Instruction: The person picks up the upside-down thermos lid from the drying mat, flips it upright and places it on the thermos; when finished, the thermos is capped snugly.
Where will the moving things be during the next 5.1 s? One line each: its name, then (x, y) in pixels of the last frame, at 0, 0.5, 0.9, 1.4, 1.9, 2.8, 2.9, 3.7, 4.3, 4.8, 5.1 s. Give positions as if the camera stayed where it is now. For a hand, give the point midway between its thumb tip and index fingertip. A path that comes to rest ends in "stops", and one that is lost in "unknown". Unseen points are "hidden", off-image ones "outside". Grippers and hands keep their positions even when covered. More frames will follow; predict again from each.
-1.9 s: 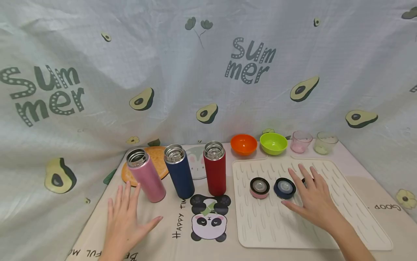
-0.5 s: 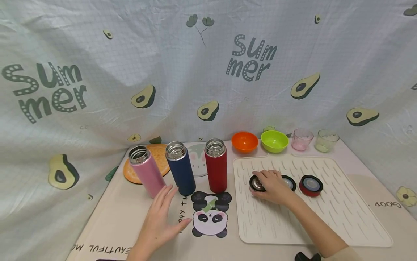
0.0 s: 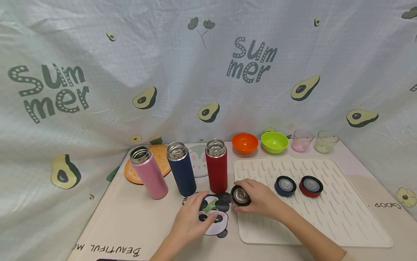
pink thermos lid: (242, 196) (231, 210) (227, 214) (220, 204) (227, 208) (166, 159) (160, 153) (137, 151) stops
left hand: (210, 202) (223, 206) (225, 209) (216, 204) (225, 209) (128, 171) (131, 167) (141, 158) stops
right hand: (232, 196) (221, 210) (218, 214) (220, 205) (217, 206) (159, 158) (153, 152) (133, 149) stops

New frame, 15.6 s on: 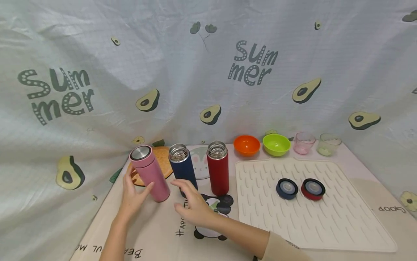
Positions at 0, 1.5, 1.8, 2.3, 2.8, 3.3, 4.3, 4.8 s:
navy blue thermos lid: (287, 188) (286, 188) (286, 188) (268, 192) (230, 210) (219, 224) (212, 210) (217, 217)
left hand: (141, 173) (183, 210) (188, 207) (197, 202) (215, 206) (220, 215) (211, 210) (217, 220)
right hand: (171, 192) (282, 186) (282, 187) (264, 190) (226, 210) (213, 223) (217, 210) (212, 216)

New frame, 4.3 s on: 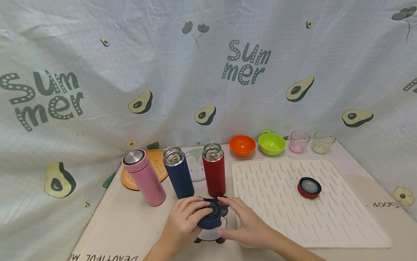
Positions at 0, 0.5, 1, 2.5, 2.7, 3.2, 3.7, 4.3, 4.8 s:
navy blue thermos lid: (209, 215) (215, 221) (213, 197) (174, 153) stops
left hand: (209, 214) (214, 224) (185, 190) (169, 161) stops
right hand: (214, 214) (210, 220) (207, 197) (169, 152) (169, 150) stops

